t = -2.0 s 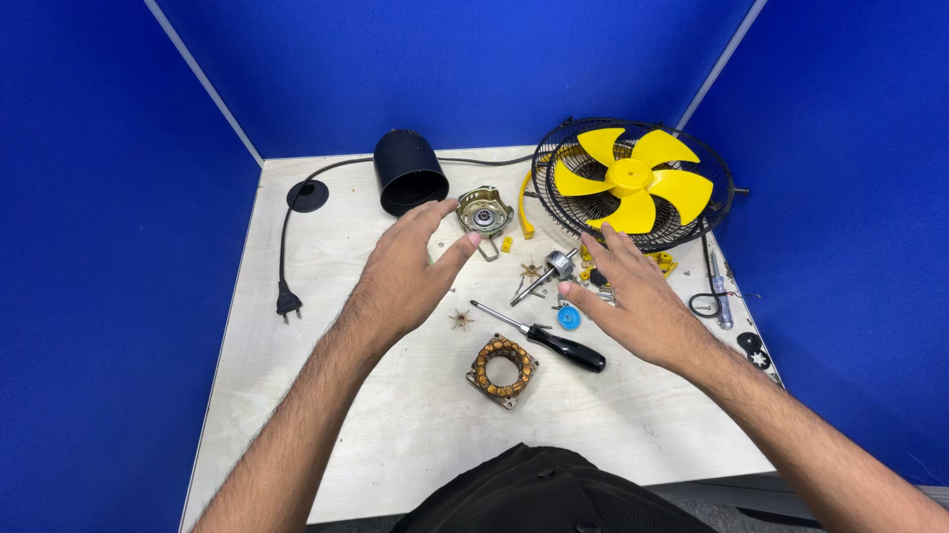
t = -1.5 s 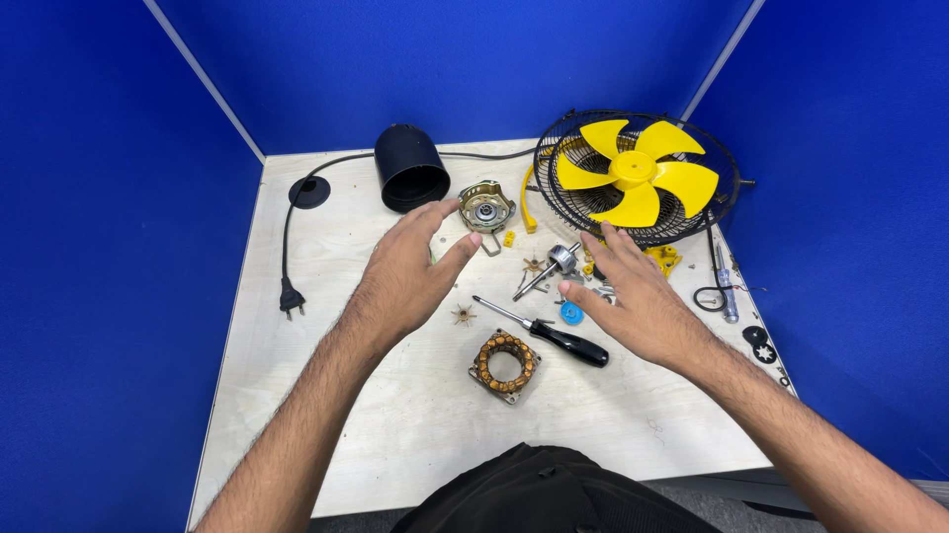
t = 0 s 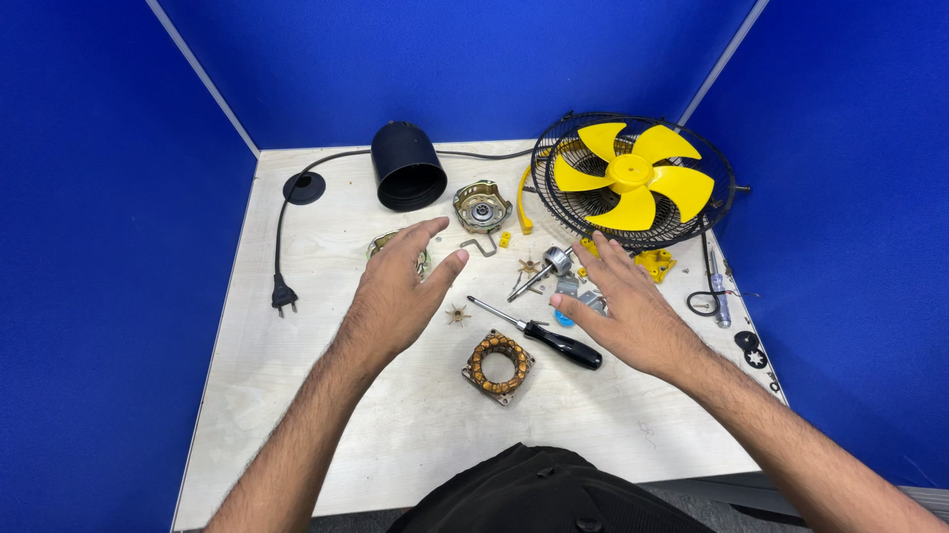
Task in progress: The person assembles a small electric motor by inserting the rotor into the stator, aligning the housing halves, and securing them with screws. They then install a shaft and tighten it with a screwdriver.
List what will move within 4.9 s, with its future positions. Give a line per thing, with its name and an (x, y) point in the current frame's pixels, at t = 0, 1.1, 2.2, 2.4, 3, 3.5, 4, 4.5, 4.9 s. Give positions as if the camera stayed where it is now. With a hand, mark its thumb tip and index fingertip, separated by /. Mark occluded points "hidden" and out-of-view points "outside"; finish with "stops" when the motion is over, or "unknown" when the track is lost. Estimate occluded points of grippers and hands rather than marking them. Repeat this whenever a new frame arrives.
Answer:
copper-wound motor stator: (498, 367) (504, 381) (482, 320) (479, 313) (483, 306) (479, 304) (482, 301) (481, 301) (489, 303)
silver rotor with shaft: (556, 261) (556, 261) (556, 261) (556, 261) (556, 261) (560, 277) (557, 297) (547, 301) (551, 305)
left hand: (458, 253)/(438, 226) (501, 363)/(473, 305) (463, 317)/(454, 322) (457, 309)/(452, 315) (469, 316)/(454, 299) (468, 317)/(440, 300) (470, 316)/(442, 305) (469, 313)/(451, 315) (431, 287)/(418, 280)
right hand: (563, 300)/(582, 248) (554, 350)/(571, 292) (593, 379)/(590, 352) (584, 378)/(584, 352) (579, 325)/(585, 290) (561, 304)/(560, 256) (561, 318)/(569, 287) (541, 323)/(556, 299) (545, 314)/(561, 307)

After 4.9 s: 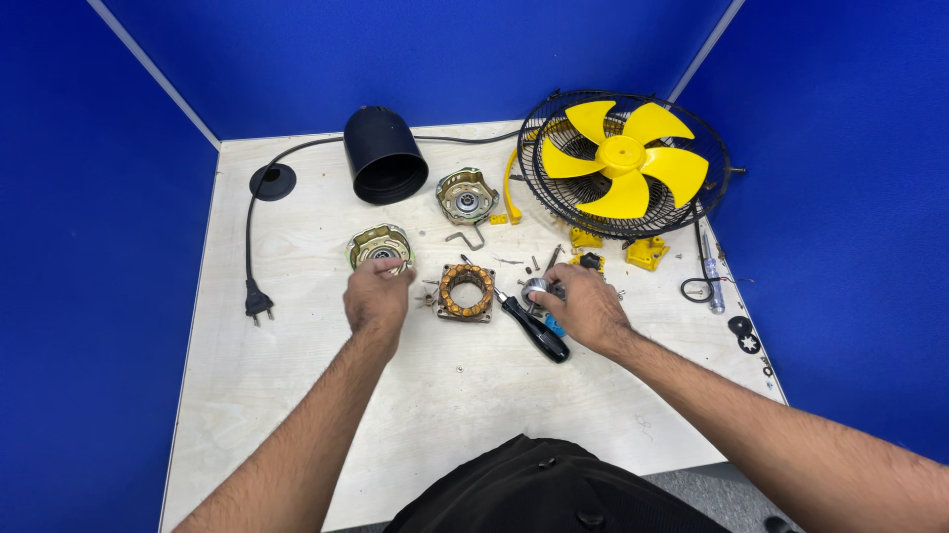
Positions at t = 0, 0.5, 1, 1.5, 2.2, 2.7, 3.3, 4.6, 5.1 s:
silver rotor with shaft: (538, 292) (544, 275) (548, 253) (535, 201) (522, 224) (563, 210) (587, 260) (557, 252) (541, 206)
brass-colored motor housing half: (381, 250) (385, 256) (392, 246) (483, 234) (499, 249) (462, 251) (379, 270) (393, 261) (393, 261)
beige star-shaped plastic spacer: (427, 298) (427, 298) (427, 298) (427, 298) (427, 298) (427, 298) (427, 298) (411, 275) (488, 197)
left hand: (414, 276)/(400, 269) (374, 274)/(368, 278) (395, 264)/(389, 259) (460, 222)/(471, 232) (489, 240)/(497, 246) (438, 244)/(449, 249) (363, 269)/(357, 276) (431, 277)/(420, 272) (479, 174)/(488, 195)
right hand: (532, 299)/(548, 291) (554, 267)/(549, 274) (566, 244)/(540, 246) (539, 214)/(556, 200) (524, 245)/(536, 210) (561, 209)/(572, 205) (591, 249)/(584, 259) (564, 240)/(556, 251) (557, 193)/(548, 208)

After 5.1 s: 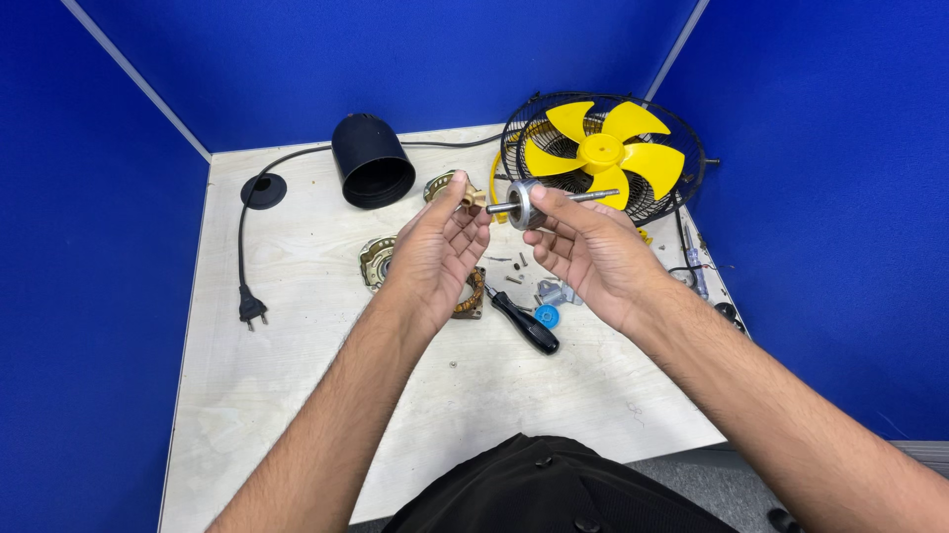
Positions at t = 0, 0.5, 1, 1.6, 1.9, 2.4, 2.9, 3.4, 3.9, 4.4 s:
silver rotor with shaft: (525, 204) (521, 195) (532, 188) (537, 191) (536, 197) (526, 206) (536, 259) (521, 258) (516, 203) (511, 219)
brass-colored motor housing half: (378, 264) (378, 264) (378, 264) (378, 264) (378, 264) (378, 264) (393, 264) (385, 249) (482, 235) (494, 237)
beige star-shaped plastic spacer: (473, 198) (479, 203) (486, 200) (496, 201) (513, 202) (511, 211) (535, 265) (510, 265) (507, 215) (507, 240)
left hand: (462, 175)/(473, 196) (472, 183)/(475, 198) (468, 196)/(478, 193) (486, 207)/(488, 194) (501, 213)/(503, 192) (504, 221)/(501, 203) (378, 266)/(347, 265) (369, 265)/(368, 261) (471, 244)/(477, 246) (491, 246)/(488, 249)
right hand: (540, 191)/(532, 207) (530, 188)/(533, 190) (537, 189)/(549, 185) (547, 183)/(548, 191) (548, 182)/(547, 205) (538, 202)/(534, 204) (533, 237)/(521, 255) (527, 241)/(516, 260) (518, 208)/(531, 196) (517, 236)/(529, 209)

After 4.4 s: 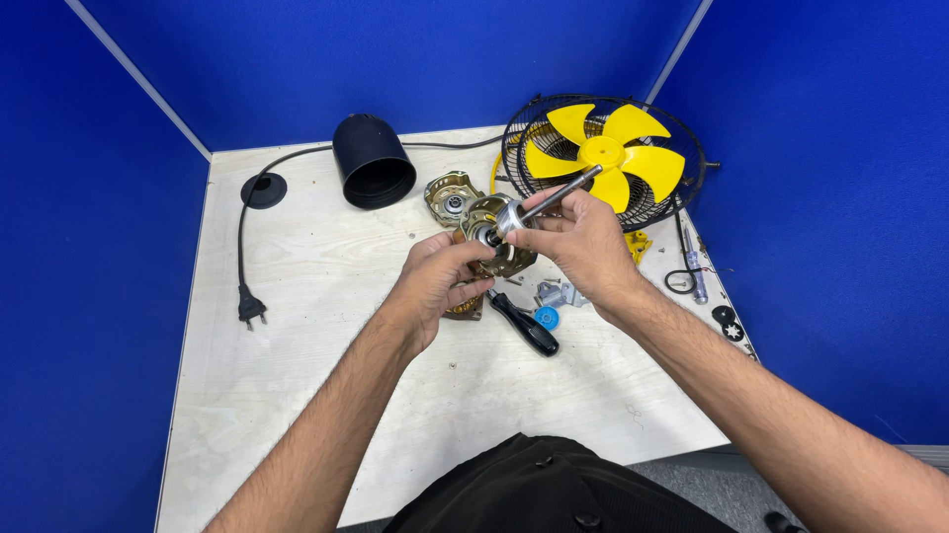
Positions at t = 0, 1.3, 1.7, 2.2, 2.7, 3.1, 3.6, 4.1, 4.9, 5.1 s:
copper-wound motor stator: (466, 306) (451, 298) (454, 288) (484, 182) (449, 241) (452, 249) (457, 252) (459, 258) stops
silver rotor with shaft: (510, 221) (384, 278) (382, 272) (414, 264) (445, 249) (449, 249) (456, 249) (460, 256) stops
brass-colored motor housing half: (494, 238) (386, 284) (382, 278) (413, 270) (427, 284) (429, 273) (433, 277) (436, 282) stops
left hand: (490, 248)/(487, 251) (384, 281)/(390, 283) (376, 274)/(383, 275) (390, 252)/(414, 254) (396, 239)/(440, 244) (389, 224)/(450, 237) (403, 219)/(448, 229) (416, 225)/(459, 238) stops
right hand: (516, 238)/(528, 211) (461, 331)/(473, 255) (459, 320)/(471, 281) (497, 230)/(496, 144) (449, 297)/(450, 197) (454, 289)/(454, 203) (463, 294)/(461, 206) (461, 301)/(464, 215) (461, 304)/(475, 215) (462, 306)/(475, 215)

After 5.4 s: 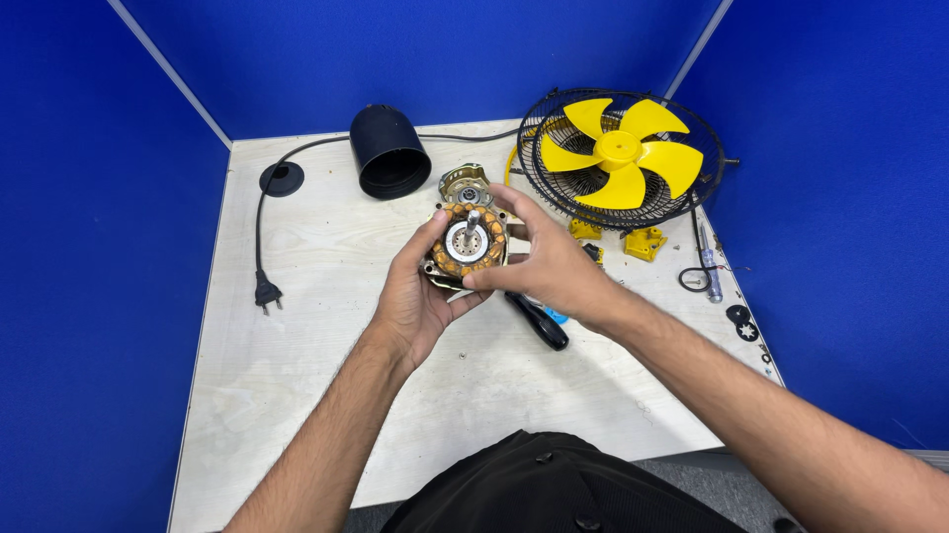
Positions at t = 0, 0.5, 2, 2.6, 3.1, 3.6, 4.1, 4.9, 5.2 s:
copper-wound motor stator: (467, 244) (466, 255) (474, 302) stops
silver rotor with shaft: (467, 241) (463, 256) (473, 301) (475, 294) stops
brass-colored motor housing half: (452, 274) (464, 280) (471, 330) stops
brass-colored motor housing half: (466, 187) (466, 187) (466, 187) (466, 187) (469, 182) (455, 189) (434, 184) (467, 254) (459, 279)
left hand: (436, 217)/(471, 227) (435, 235)/(462, 246) (454, 287)/(458, 301) (471, 248)/(472, 236) (470, 254)/(468, 242) (440, 217)/(442, 204) (408, 195)/(405, 178) (439, 249)/(451, 250) (455, 260)/(457, 255)
right hand: (470, 282)/(494, 192) (492, 254)/(480, 257) (491, 298)/(487, 301) (538, 313)/(530, 314) (550, 312)/(540, 309) (550, 309)/(539, 306) (550, 274)/(540, 267) (503, 260)/(503, 247) (493, 272)/(492, 266)

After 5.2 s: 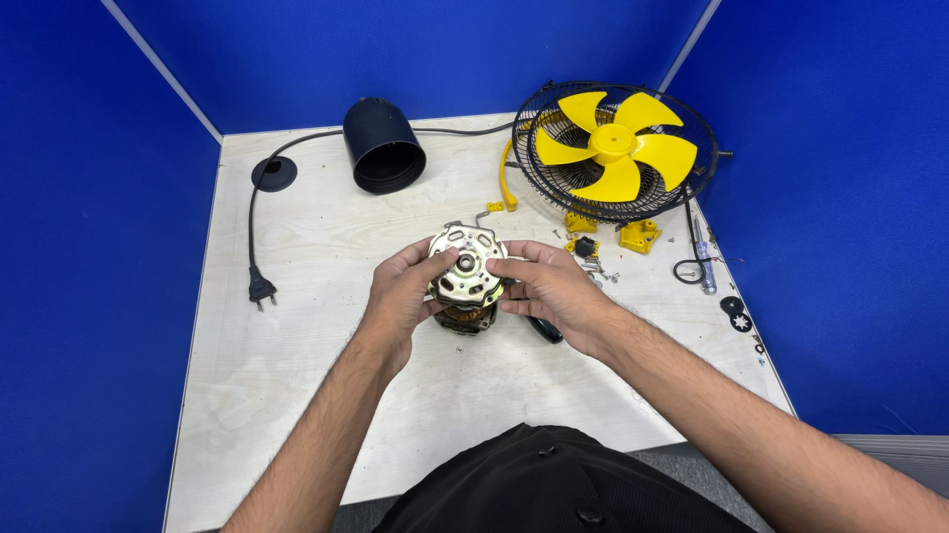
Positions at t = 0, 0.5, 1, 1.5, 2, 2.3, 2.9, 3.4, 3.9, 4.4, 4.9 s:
silver rotor with shaft: (473, 285) (473, 285) (473, 285) (473, 285) (473, 285) (473, 285) (465, 288) (454, 292) (451, 292) (455, 294) (461, 295)
brass-colored motor housing half: (466, 265) (471, 274) (469, 282) (469, 290) (472, 290) (472, 289) (467, 296) (464, 296) (462, 297) (466, 299) (468, 303)
left hand: (452, 251)/(453, 247) (453, 262)/(450, 262) (452, 275)/(443, 276) (449, 285)/(443, 284) (448, 283)/(442, 276) (450, 285)/(443, 283) (455, 298)/(450, 308) stops
right hand: (489, 263)/(488, 258) (497, 271)/(492, 278) (495, 285)/(498, 285) (496, 303)/(513, 293) (495, 304)/(510, 290) (498, 302)/(511, 293) (487, 297)/(490, 303) (480, 290)/(483, 301) stops

